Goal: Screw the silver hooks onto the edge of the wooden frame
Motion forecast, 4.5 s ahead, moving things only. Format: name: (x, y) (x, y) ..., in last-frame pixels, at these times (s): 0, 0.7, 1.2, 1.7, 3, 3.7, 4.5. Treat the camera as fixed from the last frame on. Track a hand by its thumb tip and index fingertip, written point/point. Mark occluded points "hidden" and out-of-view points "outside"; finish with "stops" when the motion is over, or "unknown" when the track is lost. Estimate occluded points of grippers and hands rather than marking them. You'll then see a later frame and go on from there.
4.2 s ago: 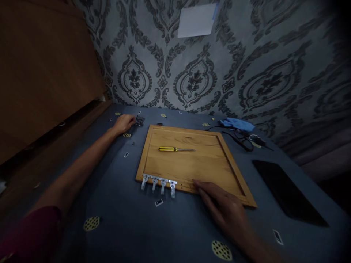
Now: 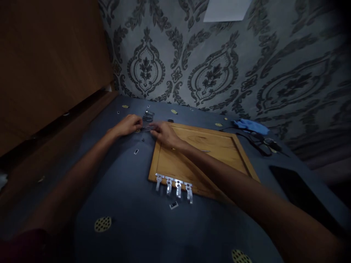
silver hook: (146, 129) (143, 125) (144, 124) (145, 125) (199, 192) (198, 192) (202, 194)
left hand: (143, 128)/(142, 124) (136, 127)/(135, 121) (144, 124)/(143, 118) (144, 125)/(143, 119) (144, 145)/(144, 140) (141, 144)/(144, 144) (158, 156)/(158, 154)
right hand: (150, 131)/(148, 126) (145, 135)/(146, 129) (145, 131)/(147, 124) (143, 130)/(145, 124) (201, 199)/(199, 200) (199, 202)/(199, 201) (201, 204)/(204, 204)

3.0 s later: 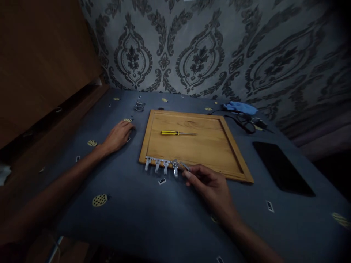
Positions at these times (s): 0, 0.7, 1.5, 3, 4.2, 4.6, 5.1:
left hand: (136, 134)/(135, 129) (132, 132)/(135, 132) (146, 140)/(147, 139) (184, 182)/(184, 169) (182, 179)/(184, 169) (186, 179)/(185, 168) (188, 180)/(187, 166)
right hand: (182, 171)/(183, 173) (180, 173)/(183, 174) (183, 175)/(186, 176) (184, 177)/(182, 180) (195, 185)/(185, 173) (196, 185)/(184, 173) (199, 184)/(188, 173)

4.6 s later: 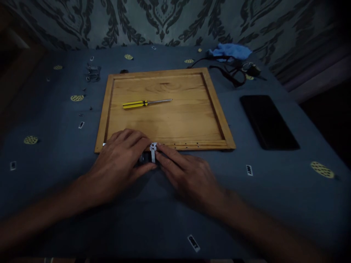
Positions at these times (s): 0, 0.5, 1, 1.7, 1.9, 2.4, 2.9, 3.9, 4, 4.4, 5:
left hand: (154, 162)/(152, 148) (155, 162)/(153, 145) (154, 161)/(154, 145) (155, 160)/(153, 146) (155, 159)/(154, 146) (156, 168)/(152, 137) (156, 162)/(153, 145) (134, 129)/(136, 125) (134, 129)/(136, 125) (148, 157)/(145, 141) (152, 161)/(151, 142)

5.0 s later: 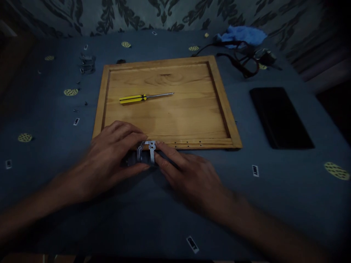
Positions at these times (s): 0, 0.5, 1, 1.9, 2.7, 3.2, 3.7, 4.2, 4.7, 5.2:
small screw: hidden hidden hidden hidden (111, 124) (140, 135) (146, 138) (152, 141) stops
left hand: (150, 162)/(149, 141) (77, 92)/(84, 88) (62, 106)/(71, 106) (74, 112)/(74, 117) (104, 125)/(105, 128) (138, 135)/(134, 137) (141, 134)/(135, 136) (151, 142)/(148, 143) stops

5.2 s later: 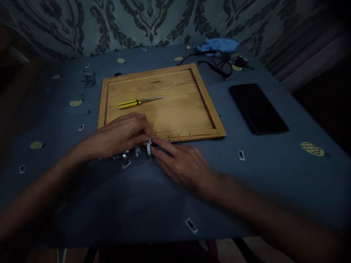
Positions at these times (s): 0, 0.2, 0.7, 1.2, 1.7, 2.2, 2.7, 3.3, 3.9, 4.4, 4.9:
yellow and black screwdriver: (139, 102) (139, 102) (139, 102) (139, 102) (139, 102) (139, 102) (143, 103) (174, 108) (162, 118) (161, 120) (159, 121)
left hand: (149, 136)/(147, 138) (150, 135)/(148, 138) (153, 157)/(144, 139) (155, 157)/(145, 142) (154, 156)/(145, 143) (153, 156)/(146, 142) (152, 156)/(143, 145) (151, 156)/(146, 143) (152, 156)/(145, 144) stops
right hand: (161, 156)/(147, 148) (161, 157)/(148, 149) (160, 156)/(148, 148) (158, 157)/(147, 148) (165, 151)/(152, 144) (154, 124)/(144, 119) (142, 105)/(141, 103) (163, 111)/(175, 113) (152, 121)/(164, 119) (152, 122)/(161, 119) (149, 124)/(162, 122)

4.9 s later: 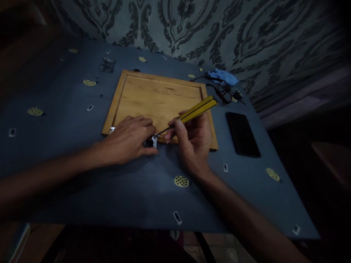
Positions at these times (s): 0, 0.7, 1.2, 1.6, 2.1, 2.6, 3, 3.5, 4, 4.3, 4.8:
yellow and black screwdriver: (182, 119) (178, 123) (173, 122) (180, 120) (175, 123) (176, 122) stops
left hand: (156, 150)/(150, 139) (156, 150)/(151, 138) (156, 149)/(152, 138) (156, 151)/(150, 138) (156, 150)/(151, 138) (156, 150)/(150, 138) (152, 156)/(155, 138) (151, 155)/(157, 140) (147, 154)/(157, 140) (147, 155)/(156, 140) (151, 152)/(155, 140)
right hand: (174, 119)/(182, 121) (167, 123)/(181, 123) (163, 125)/(174, 123) (171, 122)/(178, 121) (167, 125)/(177, 127) (169, 123)/(176, 125) stops

